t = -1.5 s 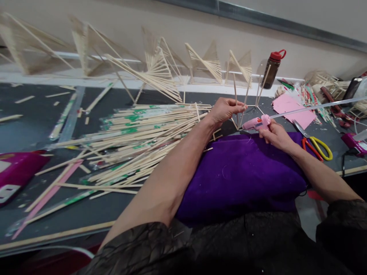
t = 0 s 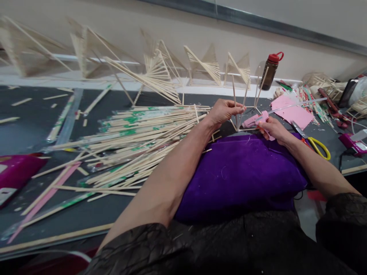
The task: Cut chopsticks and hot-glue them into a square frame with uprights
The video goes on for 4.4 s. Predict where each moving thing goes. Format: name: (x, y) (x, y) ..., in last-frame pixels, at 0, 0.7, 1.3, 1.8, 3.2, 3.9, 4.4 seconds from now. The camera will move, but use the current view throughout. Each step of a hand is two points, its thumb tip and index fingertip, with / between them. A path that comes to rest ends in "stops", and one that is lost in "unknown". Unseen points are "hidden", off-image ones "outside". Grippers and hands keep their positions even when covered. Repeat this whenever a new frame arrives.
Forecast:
pink hot glue gun: (257, 121) (259, 121) (276, 114) (293, 105) (294, 114) stops
right hand: (256, 124)/(260, 128) (258, 121)/(257, 127) (276, 132)/(268, 121) (288, 118)/(284, 110) (297, 117)/(300, 118) (237, 134)/(239, 129) (235, 131)/(236, 127)

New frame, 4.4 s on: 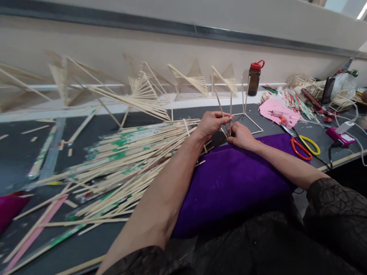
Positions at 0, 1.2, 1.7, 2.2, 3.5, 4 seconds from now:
left hand: (233, 119)/(233, 118) (234, 127)/(234, 127) (234, 127)/(235, 128) (233, 127)/(233, 128) (211, 120)/(214, 115) (213, 122)/(215, 119)

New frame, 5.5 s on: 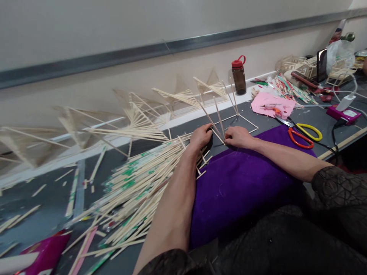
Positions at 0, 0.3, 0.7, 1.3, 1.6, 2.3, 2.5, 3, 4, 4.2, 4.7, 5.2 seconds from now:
cut wooden chopstick: (211, 121) (211, 121) (211, 121) (211, 121) (211, 121) (212, 122) (221, 121) (213, 123) stops
cut wooden chopstick: (219, 118) (220, 119) (222, 119) (221, 119) (221, 119) (223, 120) (226, 119) (223, 119) (226, 121) (226, 119) (225, 120) (230, 121)
left hand: (210, 132)/(213, 125) (210, 132)/(213, 125) (209, 130)/(211, 122) (210, 131)/(212, 124) (210, 131)/(215, 125) (223, 149)/(224, 142) (226, 146)/(225, 141) (226, 143)/(225, 143) (226, 144)/(225, 145) (226, 144)/(225, 144) (223, 144)/(222, 142) (212, 133)/(212, 134)
right hand: (226, 141)/(226, 142) (227, 141)/(226, 142) (229, 142)/(227, 142) (229, 142)/(227, 142) (229, 142)/(227, 142) (230, 142)/(227, 143) (229, 143)/(227, 143) (228, 143)/(227, 143) (226, 141)/(227, 141) (226, 141)/(227, 141) (226, 143)/(226, 142) (232, 133)/(231, 134)

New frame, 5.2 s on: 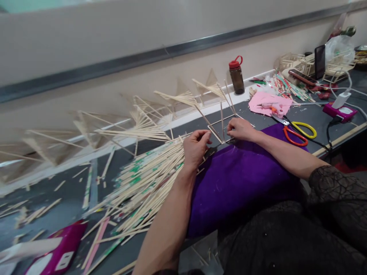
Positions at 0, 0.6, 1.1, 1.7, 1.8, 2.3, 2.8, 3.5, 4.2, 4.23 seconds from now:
left hand: (209, 133)/(210, 134) (246, 129)/(248, 128) (247, 129)/(247, 129) (246, 129)/(246, 129) (246, 129)/(247, 129) (248, 128)/(248, 128) (248, 127)/(248, 129) (248, 127)/(248, 130) (246, 128)/(247, 124) (246, 128)/(246, 124)
right hand: (229, 133)/(228, 133) (259, 120)/(255, 120) (256, 127)/(251, 126) stops

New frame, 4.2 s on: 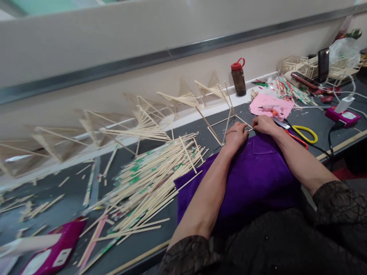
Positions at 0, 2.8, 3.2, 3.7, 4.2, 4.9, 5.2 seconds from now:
pink hot glue gun: (272, 109) (267, 113) (267, 113) stops
left hand: (246, 130)/(247, 126) (244, 128)/(250, 119) stops
right hand: (256, 128)/(253, 128) (271, 119)/(272, 118) (273, 122)/(271, 114) (269, 124)/(271, 115) stops

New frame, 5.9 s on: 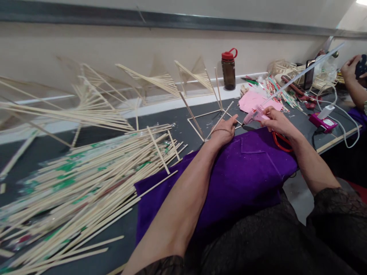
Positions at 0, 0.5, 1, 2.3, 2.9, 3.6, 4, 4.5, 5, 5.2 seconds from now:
pink hot glue gun: (256, 115) (266, 102) (275, 106) (272, 110) stops
right hand: (260, 124)/(263, 116) (269, 107)/(272, 109) (274, 109)/(274, 110) (245, 125)/(243, 128) (243, 124)/(242, 126) (243, 124)/(242, 126) (243, 124)/(243, 126) (243, 124)/(242, 126) (248, 121)/(245, 124) (247, 124)/(243, 124)

